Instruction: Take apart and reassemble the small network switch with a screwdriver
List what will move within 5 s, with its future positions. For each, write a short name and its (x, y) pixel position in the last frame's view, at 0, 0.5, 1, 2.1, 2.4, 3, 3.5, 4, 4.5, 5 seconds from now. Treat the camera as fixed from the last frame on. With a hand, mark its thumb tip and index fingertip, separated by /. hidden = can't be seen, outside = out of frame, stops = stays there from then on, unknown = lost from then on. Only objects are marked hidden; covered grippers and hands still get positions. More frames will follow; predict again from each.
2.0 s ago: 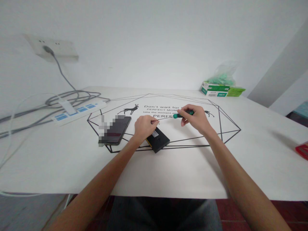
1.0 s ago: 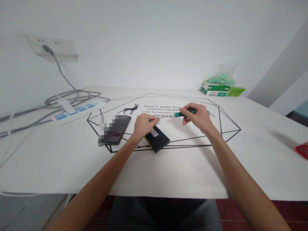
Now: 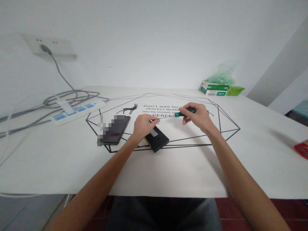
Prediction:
black network switch: (156, 139) (156, 139) (156, 139) (153, 122) (153, 121) (153, 121) (153, 126) (150, 131) stops
green and black screwdriver: (180, 114) (182, 114) (185, 113) (192, 108) (189, 110) (188, 110) (188, 115) (188, 121) stops
left hand: (158, 120)/(159, 121) (159, 120)/(159, 122) (160, 123)/(160, 119) (160, 132)/(157, 116) (160, 131)/(157, 115) (160, 130)/(157, 115) (164, 134)/(159, 120) (166, 141)/(161, 126) (165, 141)/(162, 125) (167, 140)/(161, 128)
right hand: (178, 109)/(181, 113) (180, 108)/(183, 113) (182, 107)/(186, 112) (192, 102)/(194, 107) (188, 104)/(191, 108) (187, 104)/(191, 109) (188, 114)/(190, 108) (185, 118)/(189, 121) (187, 125)/(192, 124) (185, 122)/(191, 123)

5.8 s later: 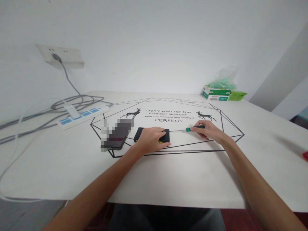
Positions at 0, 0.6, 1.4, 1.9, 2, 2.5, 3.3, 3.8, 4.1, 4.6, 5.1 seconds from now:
right hand: (190, 129)/(197, 131) (190, 131)/(196, 131) (188, 128)/(197, 136) (189, 128)/(201, 135) (189, 126)/(199, 136) (188, 136)/(196, 132) (190, 124)/(196, 134) (189, 127)/(194, 130) (189, 123)/(197, 134) (189, 127)/(198, 130) (189, 129)/(195, 127)

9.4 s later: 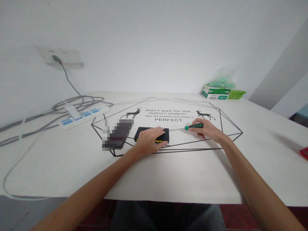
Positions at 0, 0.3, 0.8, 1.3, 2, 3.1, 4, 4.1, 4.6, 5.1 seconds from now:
green and black screwdriver: (190, 127) (190, 127) (190, 127) (189, 128) (194, 121) (178, 124) stops
left hand: (165, 141)/(165, 133) (166, 141)/(165, 133) (166, 141)/(165, 133) (166, 141)/(165, 133) (166, 142)/(166, 132) (169, 144)/(160, 132) (157, 125)/(157, 129) stops
right hand: (188, 129)/(193, 127) (188, 125)/(197, 130) (188, 128)/(195, 127) (187, 127)/(193, 128) (191, 119)/(197, 124) (176, 123)/(181, 125) (178, 122)/(182, 124) stops

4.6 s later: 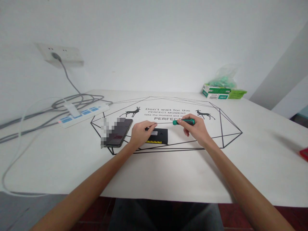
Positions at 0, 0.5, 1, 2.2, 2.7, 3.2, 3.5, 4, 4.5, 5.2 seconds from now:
black network switch: (152, 136) (152, 136) (152, 136) (151, 126) (151, 126) (151, 127) (152, 130) (150, 132) stops
green and black screwdriver: (178, 122) (178, 123) (179, 122) (189, 121) (190, 121) (189, 122) (191, 123) (189, 125) (189, 129) (188, 133)
left hand: (156, 125)/(157, 127) (155, 125)/(157, 126) (157, 125)/(156, 123) (160, 130)/(159, 119) (159, 130)/(158, 119) (160, 131)/(159, 120) (162, 134)/(161, 123) (162, 137)/(160, 126) (162, 136)/(160, 126) (163, 140)/(161, 130)
right hand: (178, 120)/(182, 123) (177, 121)/(182, 124) (178, 121)/(184, 123) (189, 118)/(193, 121) (189, 118)/(193, 121) (189, 120)/(193, 122) (189, 121)/(194, 121) (189, 122)/(192, 123) (188, 122)/(197, 132) (186, 128)/(198, 137)

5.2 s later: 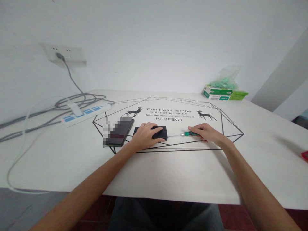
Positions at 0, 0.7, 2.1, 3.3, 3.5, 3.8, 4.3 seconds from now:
right hand: (188, 129)/(199, 137) (187, 130)/(195, 138) (187, 130)/(192, 135) (188, 131)/(196, 139) (188, 134)/(192, 135) stops

